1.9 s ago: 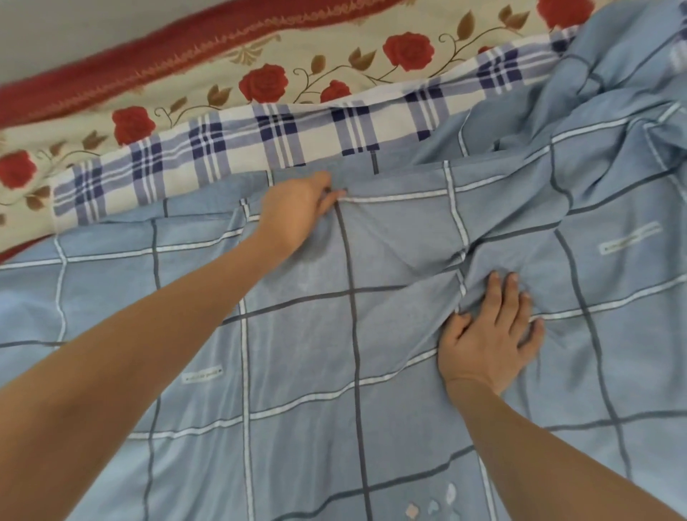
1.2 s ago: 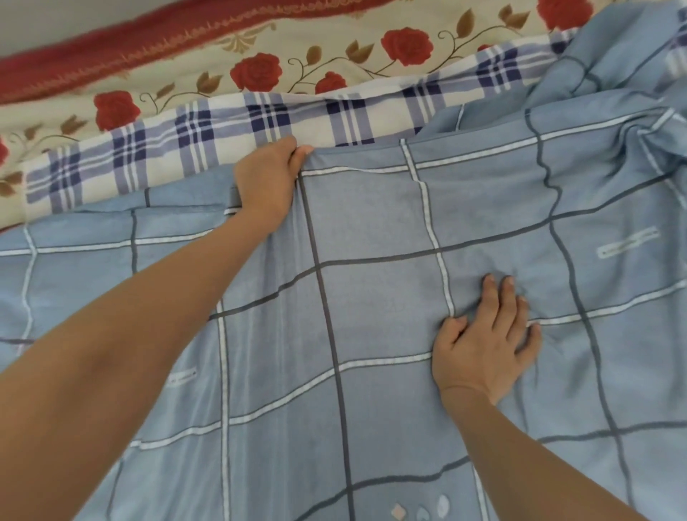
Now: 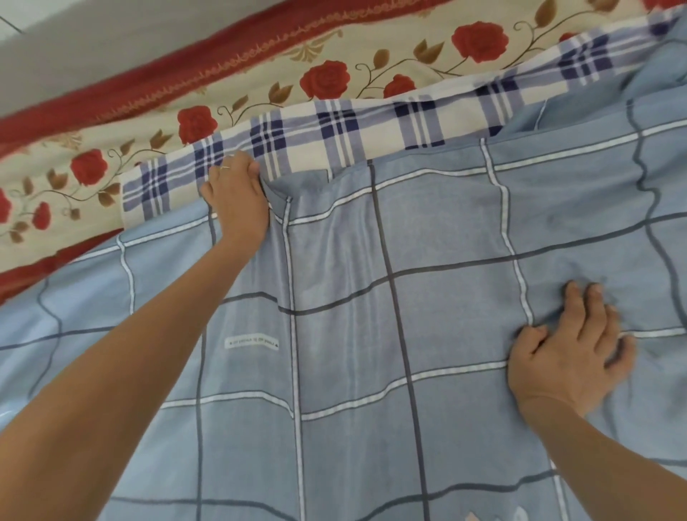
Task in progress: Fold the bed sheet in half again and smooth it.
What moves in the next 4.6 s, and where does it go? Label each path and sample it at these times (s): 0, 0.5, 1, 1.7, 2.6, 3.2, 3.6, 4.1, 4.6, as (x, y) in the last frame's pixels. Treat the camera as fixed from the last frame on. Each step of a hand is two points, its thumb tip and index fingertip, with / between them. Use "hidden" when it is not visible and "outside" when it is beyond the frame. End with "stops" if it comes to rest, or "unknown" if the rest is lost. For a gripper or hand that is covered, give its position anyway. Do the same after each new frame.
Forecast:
blue grid-patterned bed sheet: (413, 338) (417, 334) (428, 323) (423, 314) (448, 381) (467, 386) (490, 416) (496, 416) (492, 404)
left hand: (237, 165)/(249, 177) (272, 186)/(273, 189) (300, 204)/(297, 199) (314, 180)/(312, 178) (413, 450)/(373, 411) (421, 455)/(376, 413) (422, 454)/(378, 413) (426, 460)/(380, 419) (430, 457)/(382, 416)
right hand: (542, 327)/(581, 287) (542, 328)/(582, 288) (541, 327)/(581, 287) (541, 326)/(581, 288) (524, 326)/(562, 289) (626, 264)/(663, 222) outside/(556, 506) (658, 350)/outside (672, 325)/outside

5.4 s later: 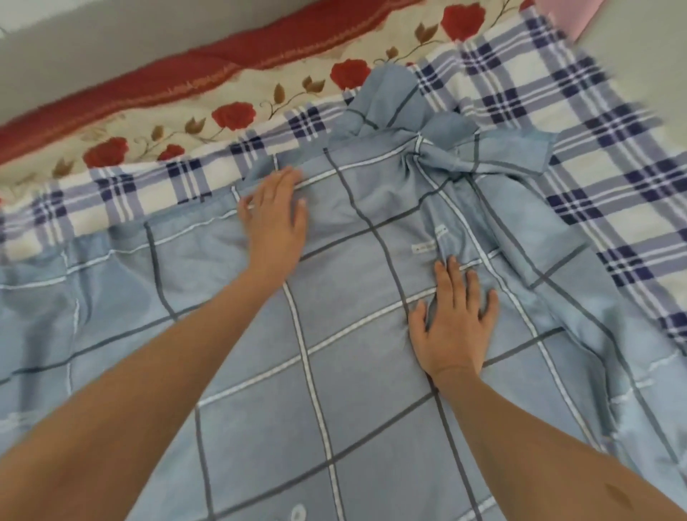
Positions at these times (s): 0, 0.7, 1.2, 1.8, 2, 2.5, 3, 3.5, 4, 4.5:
blue grid-patterned bed sheet: (311, 371) (324, 335) (324, 312) (319, 316) (319, 313) (314, 321) (328, 302) (341, 291) (329, 291) (333, 306)
left hand: (298, 204)/(295, 177) (329, 134)/(322, 137) (327, 82)/(315, 99) (250, 50)/(265, 36) (217, 35)/(217, 20) (319, 106)/(311, 73) (374, 56)/(348, 44) (433, 75)/(434, 86) (353, 64)/(355, 73) (483, 178)/(493, 171)

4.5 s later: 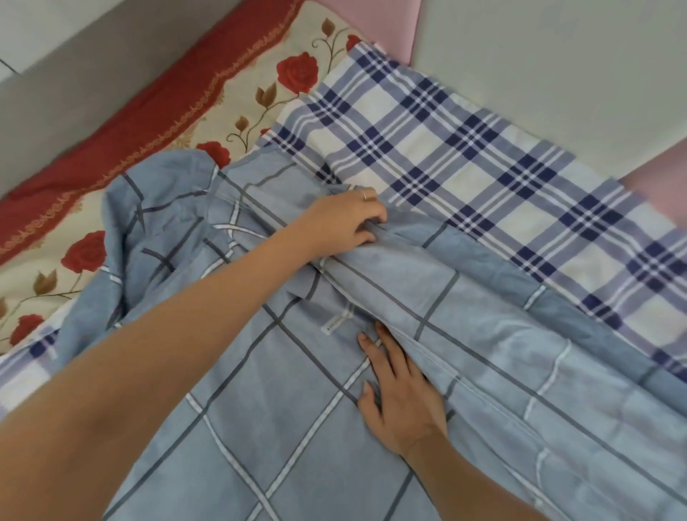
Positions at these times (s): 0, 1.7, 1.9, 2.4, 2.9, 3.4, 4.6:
blue grid-patterned bed sheet: (284, 414) (314, 483) (314, 483) outside outside outside outside
left hand: (376, 233)/(383, 220) outside outside outside outside outside outside
right hand: (362, 382)/(365, 332) (347, 396)/(359, 339) (389, 452)/(380, 405) outside outside outside outside

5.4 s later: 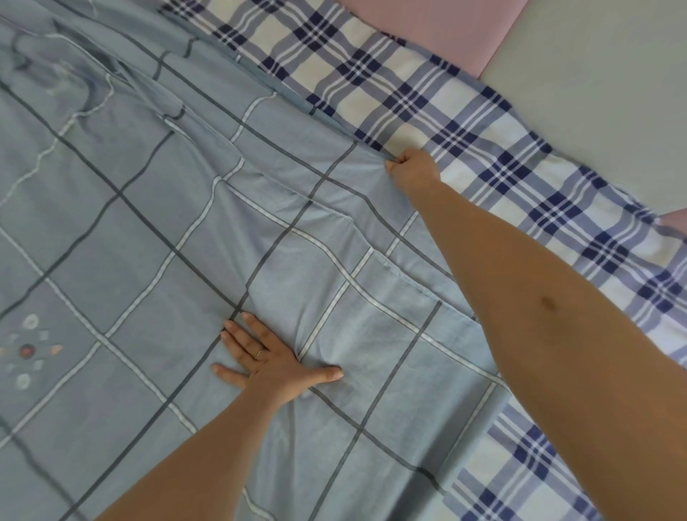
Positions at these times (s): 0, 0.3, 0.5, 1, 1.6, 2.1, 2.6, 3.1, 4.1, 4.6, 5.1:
blue grid-patterned bed sheet: (166, 306) (166, 309) (170, 321) (170, 321) (170, 321) (231, 355) (231, 346) (237, 289) (272, 256) (314, 295) (350, 288)
left hand: (354, 371)/(237, 315) (351, 363)/(236, 312) (350, 364)/(236, 314) (351, 366)/(240, 316) (326, 335)/(255, 313) (349, 218)/(342, 175) (329, 241)/(330, 193) (395, 171)/(402, 157) (446, 203)/(442, 207) (432, 187)/(429, 190) (434, 184)/(431, 189)
right hand: (388, 159)/(395, 171) (393, 161)/(398, 156) (327, 282)/(315, 241) (420, 313)/(417, 273) (375, 334)/(401, 300) (372, 332)/(397, 298) (375, 328)/(400, 295) (374, 330)/(399, 296) (376, 329)/(402, 296) (370, 330)/(396, 295) (562, 282)/(567, 288)

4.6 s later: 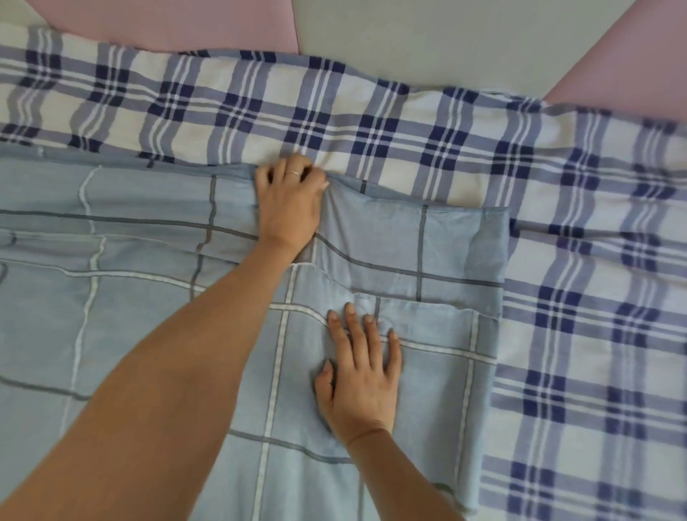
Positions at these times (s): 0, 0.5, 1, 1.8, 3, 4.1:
blue grid-patterned bed sheet: (252, 360) (273, 339) (272, 353) (274, 350) (344, 351) (74, 393)
left hand: (312, 184)/(313, 187) (315, 179)/(315, 185) (329, 173)/(315, 180) (337, 151)/(334, 160) (463, 191)/(448, 183) (141, 419)/(95, 429)
right hand: (327, 364)/(335, 313) (487, 212)/(496, 214) (490, 208)/(497, 207) (514, 207)/(507, 214) (522, 213)/(511, 202) (131, 265)/(108, 218)

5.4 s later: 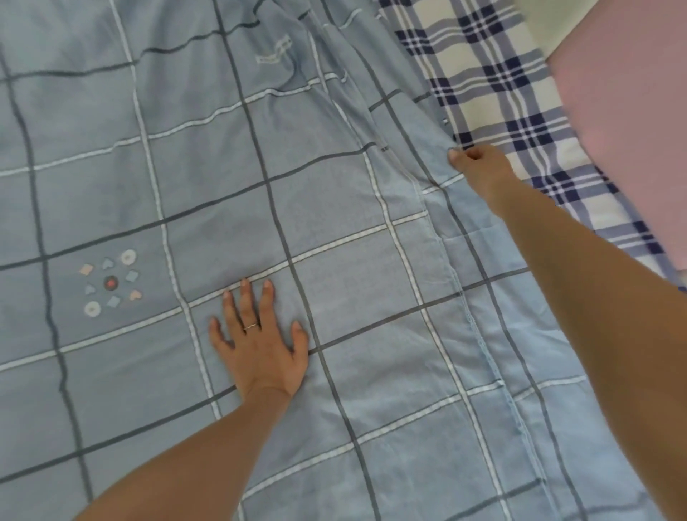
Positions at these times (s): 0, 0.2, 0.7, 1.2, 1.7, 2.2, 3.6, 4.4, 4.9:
blue grid-patterned bed sheet: (242, 252) (237, 249) (239, 244) (239, 244) (238, 249) (238, 249) (232, 352) (145, 454) (31, 460)
left hand: (293, 322)/(263, 287) (291, 323)/(261, 290) (292, 323)/(261, 290) (291, 323)/(261, 289) (294, 321)/(263, 288) (293, 320)/(262, 284) outside outside outside
right hand: (451, 146)/(460, 158) (438, 165)/(455, 161) (478, 140)/(501, 125) (486, 118)/(488, 118) (376, 246)/(357, 216) (347, 365)/(354, 319) (470, 450)/(510, 428) outside outside

